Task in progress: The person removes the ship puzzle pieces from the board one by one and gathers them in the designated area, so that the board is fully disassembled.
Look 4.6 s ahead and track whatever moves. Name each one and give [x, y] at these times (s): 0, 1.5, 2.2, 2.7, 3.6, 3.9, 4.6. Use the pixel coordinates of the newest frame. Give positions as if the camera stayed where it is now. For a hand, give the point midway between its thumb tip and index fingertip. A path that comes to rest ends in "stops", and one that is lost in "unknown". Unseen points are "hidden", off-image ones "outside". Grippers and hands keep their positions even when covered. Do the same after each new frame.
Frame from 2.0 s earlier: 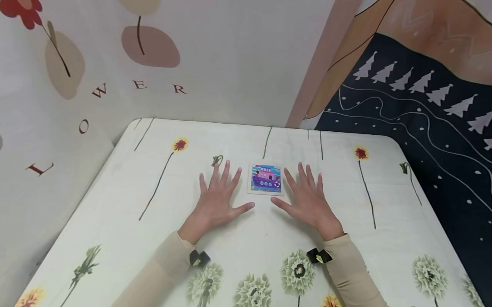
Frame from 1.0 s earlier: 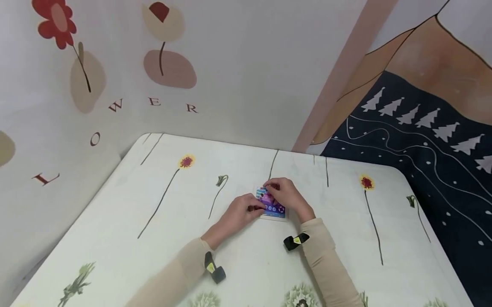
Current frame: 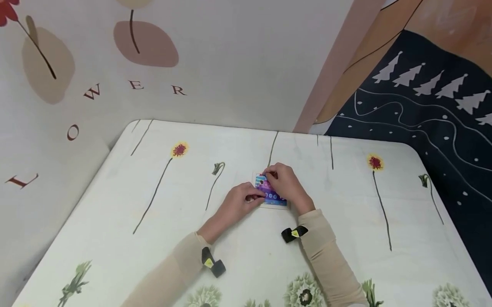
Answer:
teal and white corner puzzle piece: [261, 180] [261, 178] [260, 179] [261, 179] [262, 176] [283, 170] [306, 185]
right hand: [257, 175] [258, 173] [256, 176] [256, 174] [258, 170] [279, 164] [303, 181]

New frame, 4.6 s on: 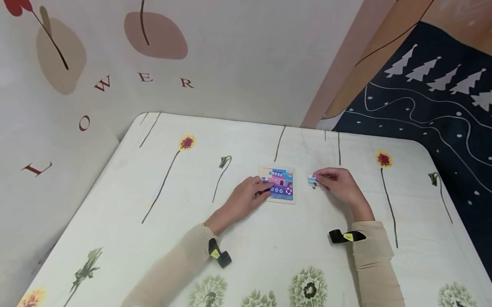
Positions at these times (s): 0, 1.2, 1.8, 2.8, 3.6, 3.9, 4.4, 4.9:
right hand: [310, 177] [302, 170] [265, 171] [265, 173] [268, 170] stops

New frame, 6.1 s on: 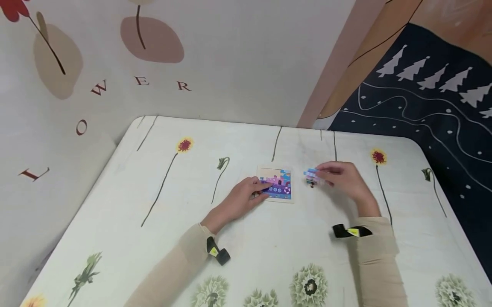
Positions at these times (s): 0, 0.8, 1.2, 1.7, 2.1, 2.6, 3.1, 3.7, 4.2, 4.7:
blue puzzle piece with cabin windows: [311, 173] [332, 183] stops
right hand: [310, 172] [330, 181] [330, 181] [330, 181] [330, 182] [299, 170] [270, 179] [278, 173] [280, 175] [281, 175]

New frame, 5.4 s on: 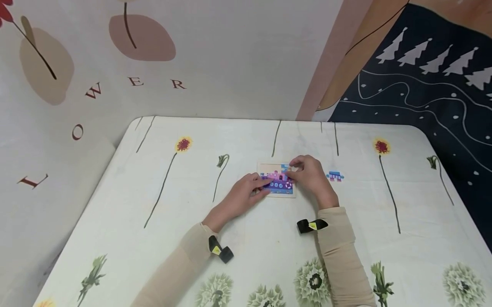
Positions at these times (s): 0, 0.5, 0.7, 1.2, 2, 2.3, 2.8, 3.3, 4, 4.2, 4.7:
light blue sky corner puzzle piece: [286, 168] [286, 168] [286, 168] [286, 167] [287, 168] [288, 169] [288, 167] [285, 166] [362, 173] [362, 176] [361, 178]
right hand: [282, 170] [282, 170] [282, 169] [280, 171] [278, 172] [278, 172] [280, 168] [280, 165] [359, 168] [360, 172] [360, 175]

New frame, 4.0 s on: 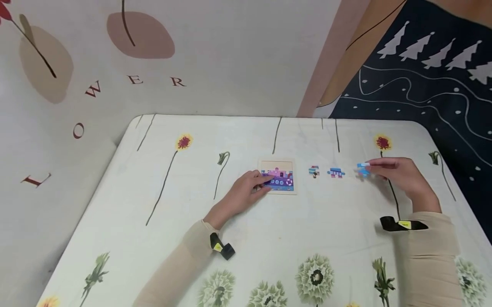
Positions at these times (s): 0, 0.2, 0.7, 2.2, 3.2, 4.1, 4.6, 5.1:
right hand: [360, 165] [361, 169] [361, 172] [260, 166] [260, 172] stops

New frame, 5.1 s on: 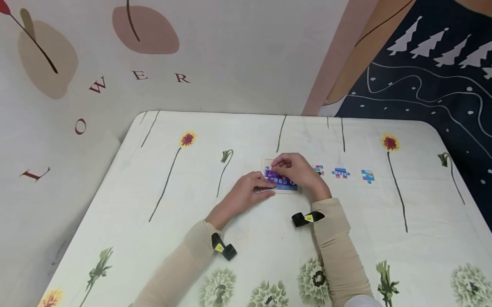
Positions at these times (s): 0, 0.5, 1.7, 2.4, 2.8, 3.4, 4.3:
purple ship bow puzzle piece: [270, 172] [308, 181] [320, 188] hidden hidden hidden hidden
right hand: [266, 168] [304, 175] [316, 186] [270, 173] stops

